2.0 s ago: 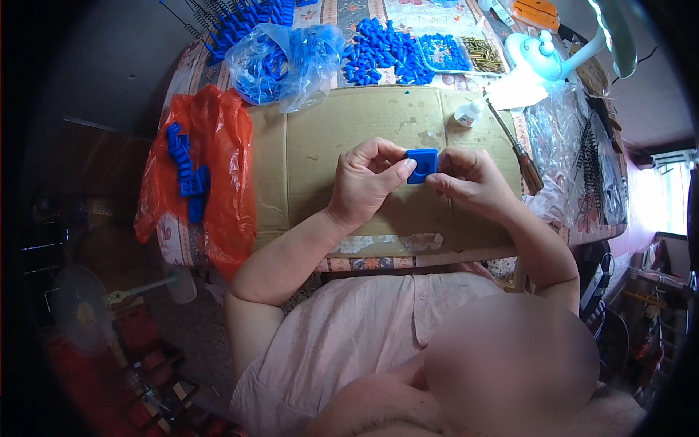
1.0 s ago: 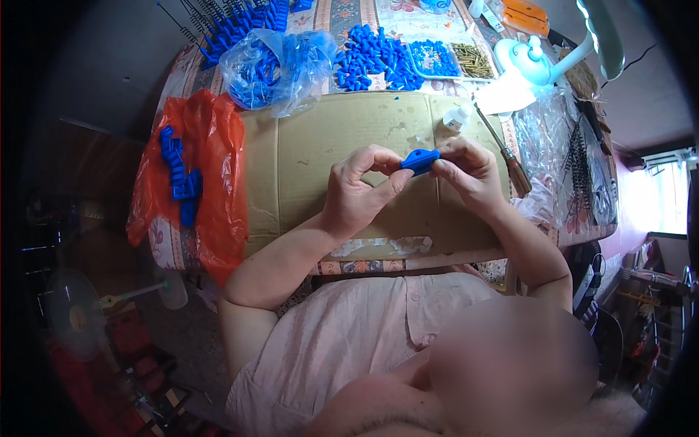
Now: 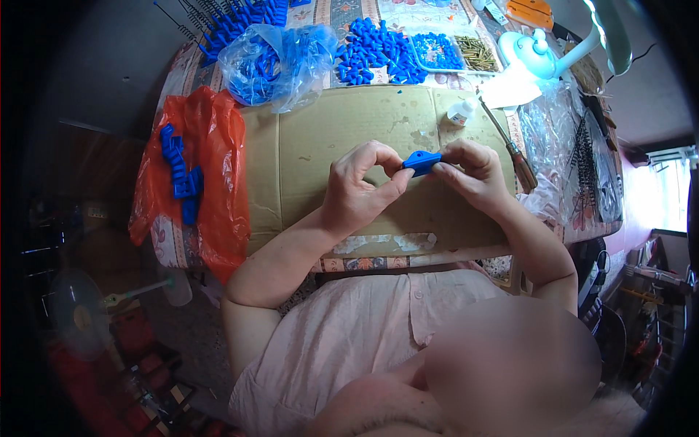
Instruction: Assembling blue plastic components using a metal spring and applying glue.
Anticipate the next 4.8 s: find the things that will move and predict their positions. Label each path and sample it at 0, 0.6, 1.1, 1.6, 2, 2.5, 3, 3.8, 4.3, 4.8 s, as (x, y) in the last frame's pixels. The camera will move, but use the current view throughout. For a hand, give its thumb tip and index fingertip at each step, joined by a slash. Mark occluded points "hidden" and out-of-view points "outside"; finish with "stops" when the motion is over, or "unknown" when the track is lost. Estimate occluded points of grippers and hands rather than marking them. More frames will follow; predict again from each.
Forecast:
blue rectangular plastic base: (422, 163) (419, 164) (420, 167) (422, 171) (422, 171) (421, 175) (420, 172) (420, 174) (424, 175) (423, 182)
right hand: (437, 168)/(442, 165) (436, 170)/(437, 166) (435, 176)/(439, 168) (436, 183)/(440, 173) (437, 177)/(443, 172) (435, 172)/(442, 174) (435, 175)/(440, 175) (435, 180)/(443, 175) (438, 167)/(440, 170) (434, 175)/(437, 176)

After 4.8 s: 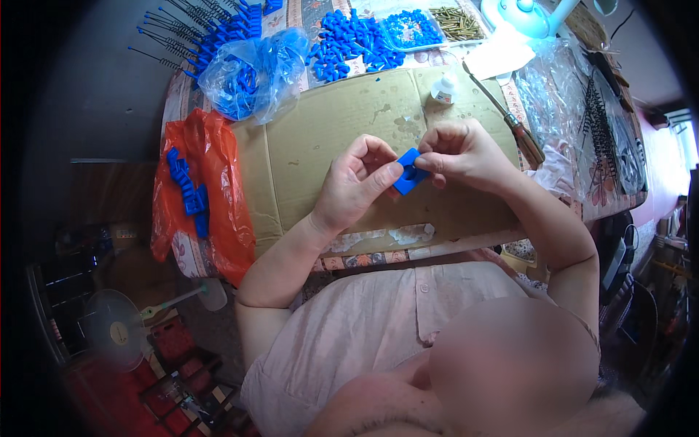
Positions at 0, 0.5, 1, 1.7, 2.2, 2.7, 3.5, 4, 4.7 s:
blue rectangular plastic base: (410, 172) (406, 171) (402, 167) (404, 165) (403, 167) (402, 169) (381, 145) (381, 146) (386, 145)
left hand: (396, 166)/(394, 155) (398, 173)/(400, 158) (393, 171)/(389, 155) (396, 174)/(394, 158) (395, 173)/(395, 160) (395, 174)/(394, 163) (365, 139)/(378, 135) (362, 142)/(372, 132) (369, 147)/(372, 135)
right hand: (419, 163)/(425, 163) (422, 172)/(415, 163) (423, 173)/(411, 157) (418, 167)/(420, 157) (417, 169)/(419, 162) (416, 171)/(418, 164) (421, 143)/(418, 146) (420, 146)/(415, 148) (410, 156)/(404, 153)

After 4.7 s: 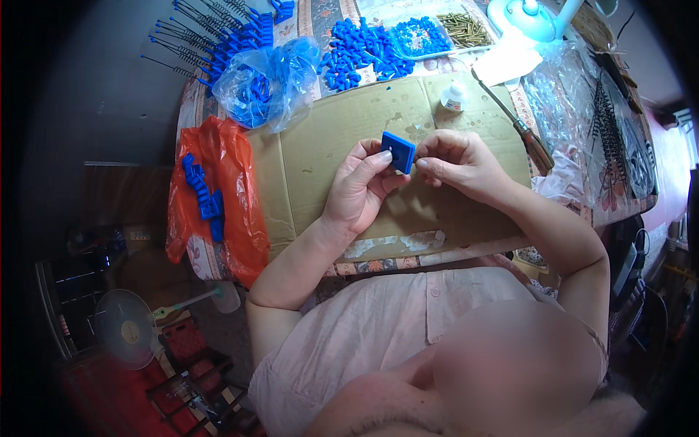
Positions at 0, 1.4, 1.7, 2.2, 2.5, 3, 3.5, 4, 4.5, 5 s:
blue rectangular plastic base: (398, 153) (388, 147) (397, 154) (406, 158) (408, 159) (410, 161) stops
left hand: (381, 155)/(384, 144) (371, 151)/(384, 143) (388, 161)/(386, 140) (402, 173)/(390, 158) (401, 176)/(387, 161) (402, 170)/(388, 156) (399, 167)/(392, 160) (399, 165)/(390, 159) (400, 166)/(392, 159) (404, 169)/(391, 165)

